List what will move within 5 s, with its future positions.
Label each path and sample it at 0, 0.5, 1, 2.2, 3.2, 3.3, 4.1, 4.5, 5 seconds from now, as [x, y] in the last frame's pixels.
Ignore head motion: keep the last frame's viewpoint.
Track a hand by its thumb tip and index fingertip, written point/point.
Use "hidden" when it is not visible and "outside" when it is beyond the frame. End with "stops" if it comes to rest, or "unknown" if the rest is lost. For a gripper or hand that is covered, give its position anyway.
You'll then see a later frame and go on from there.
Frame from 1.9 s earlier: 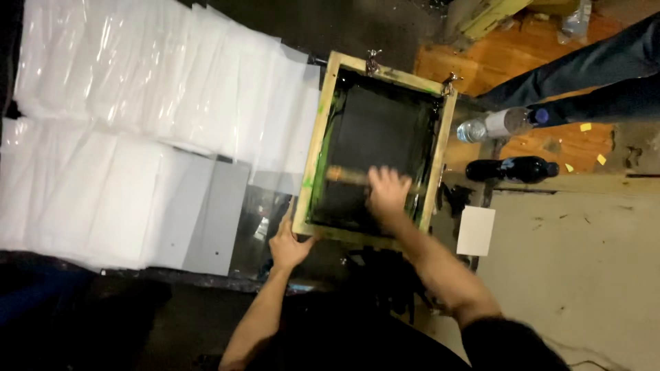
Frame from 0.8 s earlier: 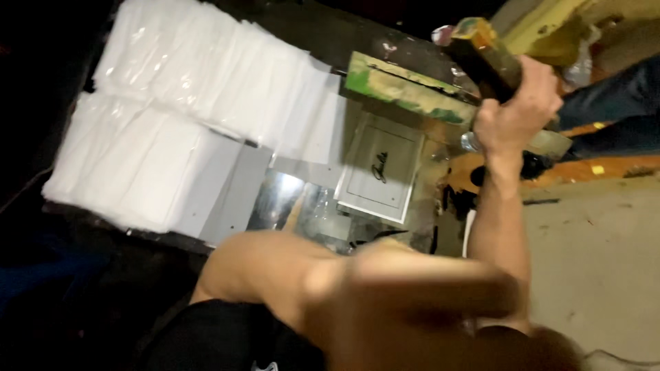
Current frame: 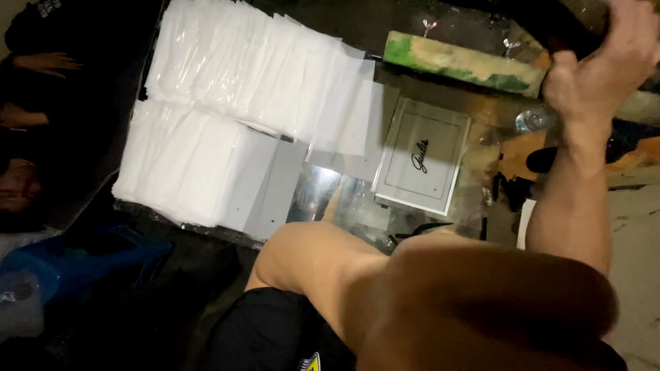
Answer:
wooden squeegee: [562, 21] [579, 20] outside [559, 32] [574, 22] [577, 20] [569, 24] [567, 25] [573, 26]
wooden screen-printing frame: [500, 72] [527, 86] [508, 63] [511, 94] [516, 87] [519, 86] [516, 87] [516, 87] [520, 91]
translucent plastic bag: [422, 157] [426, 173] [264, 157] [389, 183] [389, 183] [389, 183] [389, 183] [389, 183] hidden
translucent plastic bag: hidden [352, 147] [352, 147] [417, 176] [423, 180] stops
left hand: [460, 232]/[459, 215] [371, 193]/[362, 191] [232, 201]/[234, 205] [417, 214]/[413, 188] [398, 211]/[394, 186] [398, 214]/[394, 188] [397, 213]/[395, 188] [398, 221]/[394, 191] [398, 168]/[410, 153]
right hand: [563, 38]/outside [575, 56]/[607, 1] [572, 21]/outside [554, 54]/[603, 12] [557, 53]/[602, 10] [560, 54]/[602, 10] [558, 49]/outside [559, 51]/outside [567, 58]/[606, 8]

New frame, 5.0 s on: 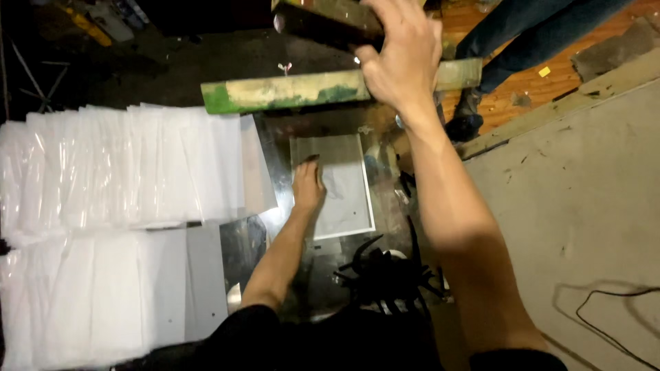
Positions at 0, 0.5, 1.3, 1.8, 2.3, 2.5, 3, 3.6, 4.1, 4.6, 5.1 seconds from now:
wooden squeegee: [351, 25] [347, 19] [350, 26] [357, 215] [343, 164] [348, 220] [343, 169] [361, 196] [364, 44] [363, 29] [364, 47]
wooden screen-printing frame: [342, 88] [337, 85] [342, 85] [339, 174] [341, 184] [334, 173] [339, 175] [334, 160] [358, 110] [364, 94] [361, 111]
translucent plastic bag: [332, 185] [328, 182] [330, 183] hidden hidden hidden hidden hidden [317, 201] [127, 272] [128, 278]
left hand: [313, 178]/[317, 161] [340, 175]/[316, 148] [334, 181]/[312, 163] [312, 270]/[295, 254] [310, 270]/[293, 274] [303, 258]/[288, 262] [308, 270]/[291, 276] [291, 232]/[280, 224] [280, 234]/[284, 241] [139, 316]/[91, 343] [270, 204]/[269, 191]
right hand: [362, 49]/[363, 5] [355, 45]/[358, 5] [362, 44]/[368, 4] [363, 220]/[352, 207] [341, 180]/[338, 160] [351, 229]/[344, 213] [345, 176]/[337, 162] [380, 210]/[364, 187] [384, 79]/[379, 28] [372, 56]/[379, 21] [375, 71]/[380, 32]

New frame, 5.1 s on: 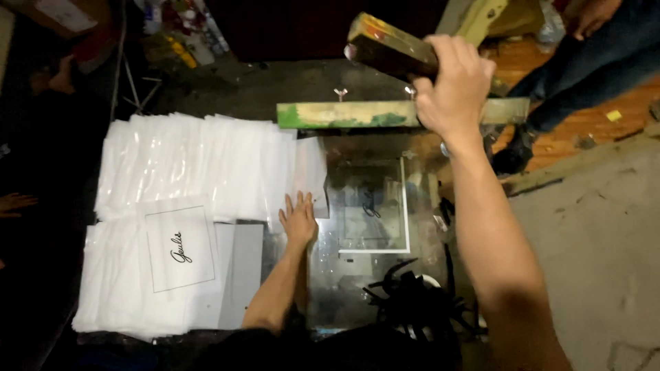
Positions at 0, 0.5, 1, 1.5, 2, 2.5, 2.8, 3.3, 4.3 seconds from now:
wooden squeegee: [410, 58] [405, 62] [403, 58] [379, 216] [374, 162] [374, 218] [380, 245] [367, 163] [413, 46]
wooden screen-printing frame: [402, 114] [389, 117] [388, 113] [365, 191] [365, 197] [363, 185] [366, 190] [365, 194] [395, 102]
translucent plastic bag: [299, 177] [362, 199] [366, 198] hidden hidden hidden hidden hidden [259, 184]
left hand: [308, 203]/[308, 193] [384, 241]/[374, 215] [388, 237]/[379, 211] [331, 275]/[315, 257] [331, 278]/[308, 260] [332, 267]/[307, 262] [332, 274]/[308, 275] [331, 271]/[307, 262] [244, 207]/[245, 214]
right hand: [418, 80]/[426, 46] [409, 79]/[419, 47] [408, 78]/[416, 47] [392, 221]/[373, 209] [375, 172]/[370, 160] [373, 236]/[370, 210] [374, 260]/[374, 237] [363, 177]/[360, 154] [420, 70]/[431, 32]

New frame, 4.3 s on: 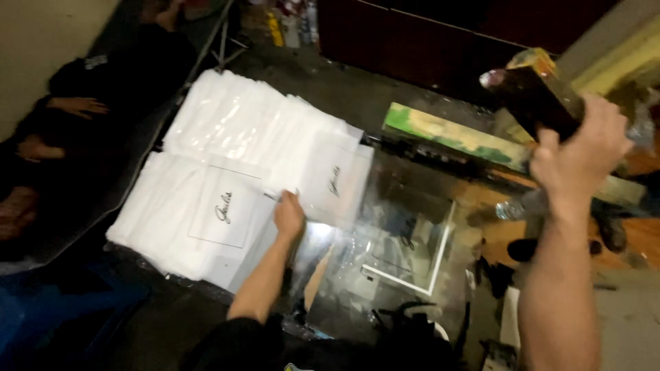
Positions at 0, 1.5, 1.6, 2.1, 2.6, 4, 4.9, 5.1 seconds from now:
wooden squeegee: [552, 108] [555, 123] [553, 121] [540, 124] [539, 145] [412, 246] [523, 165] [543, 126]
wooden screen-printing frame: [505, 155] [512, 172] [510, 169] [495, 167] [489, 176] [414, 228] [484, 183] [501, 164]
translucent plastic bag: [335, 180] [253, 107] stops
translucent plastic bag: hidden [365, 214] [389, 234] [414, 230] [418, 231] hidden [416, 229] [414, 224]
left hand: [295, 193]/[292, 200] [374, 243]/[375, 228] [396, 260]/[393, 246] [416, 262]/[417, 233] [419, 258]/[416, 232] [349, 294]/[330, 284] [375, 212]/[371, 214] [369, 244]/[365, 251]
right hand: [548, 133]/[577, 102] [545, 146]/[577, 120] [542, 139]/[577, 116] [534, 141]/[561, 116] [536, 162]/[556, 131] [409, 254]/[409, 238] [528, 188]/[538, 161] [542, 156]/[562, 121]

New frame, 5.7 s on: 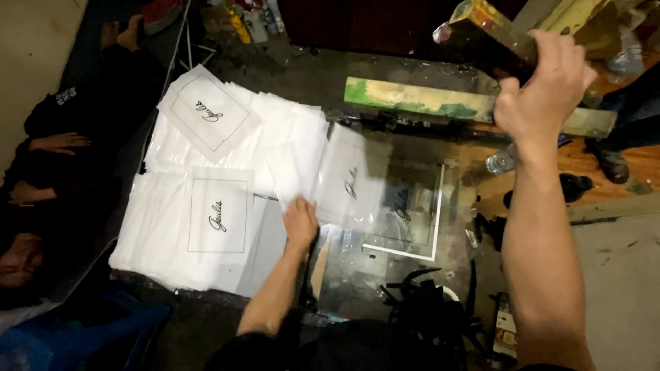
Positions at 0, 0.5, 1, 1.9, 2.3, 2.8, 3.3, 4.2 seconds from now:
wooden squeegee: [505, 52] [506, 54] [507, 57] [499, 70] [501, 68] [436, 226] [421, 152] [418, 192]
wooden screen-printing frame: [477, 107] [478, 108] [475, 110] [458, 123] [458, 121] [421, 188] [410, 202] [408, 197]
translucent plastic bag: [352, 182] [323, 172] [308, 160] stops
translucent plastic bag: [304, 191] [304, 191] [327, 219] [403, 206] [404, 205] hidden hidden hidden
left hand: [312, 203]/[307, 207] [285, 195]/[287, 204] [336, 250]/[337, 225] [414, 230]/[412, 208] [414, 231]/[412, 208] [360, 255]/[346, 233] [358, 270]/[341, 253] [355, 272]/[334, 266]
right hand: [514, 81]/[529, 39] [511, 77]/[526, 44] [511, 82]/[529, 42] [507, 101]/[516, 58] [506, 100]/[516, 58] [452, 236]/[448, 221] [418, 164]/[416, 146] [412, 203]/[410, 183]

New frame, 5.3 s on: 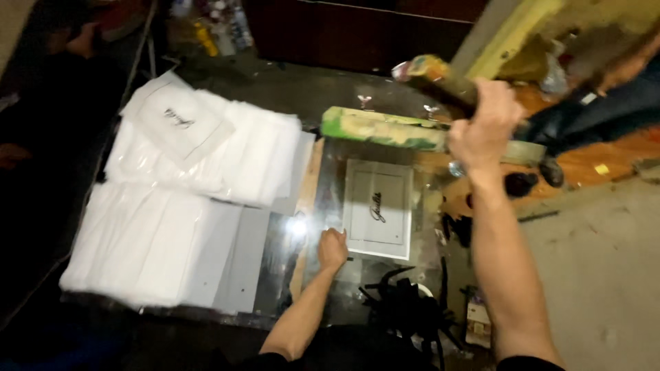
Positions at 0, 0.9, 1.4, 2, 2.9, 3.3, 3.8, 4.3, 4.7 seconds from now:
wooden squeegee: [456, 93] [477, 55] [479, 49] [476, 67] [425, 230] [416, 139] [402, 229] [403, 179] [399, 220]
wooden screen-printing frame: [431, 137] [436, 112] [458, 104] [448, 120] [413, 190] [399, 211] [398, 193] [396, 204] [398, 191]
translucent plastic bag: [377, 208] [159, 232] [178, 224] stops
translucent plastic bag: [239, 260] [239, 260] [320, 274] [392, 199] hidden hidden hidden hidden hidden
left hand: [343, 231]/[340, 239] [195, 264]/[160, 258] [337, 292]/[341, 275] [415, 231]/[405, 204] [354, 255]/[345, 242] [354, 273]/[330, 249] [351, 262]/[330, 243] [350, 279]/[325, 260] [351, 259]/[331, 252]
right hand: [465, 130]/[473, 84] [479, 74]/[502, 42] [484, 71]/[505, 34] [476, 86]/[494, 58] [435, 244]/[426, 219] [406, 154]/[409, 134] [396, 243]/[398, 220] [400, 188]/[397, 172] [392, 233]/[392, 210]

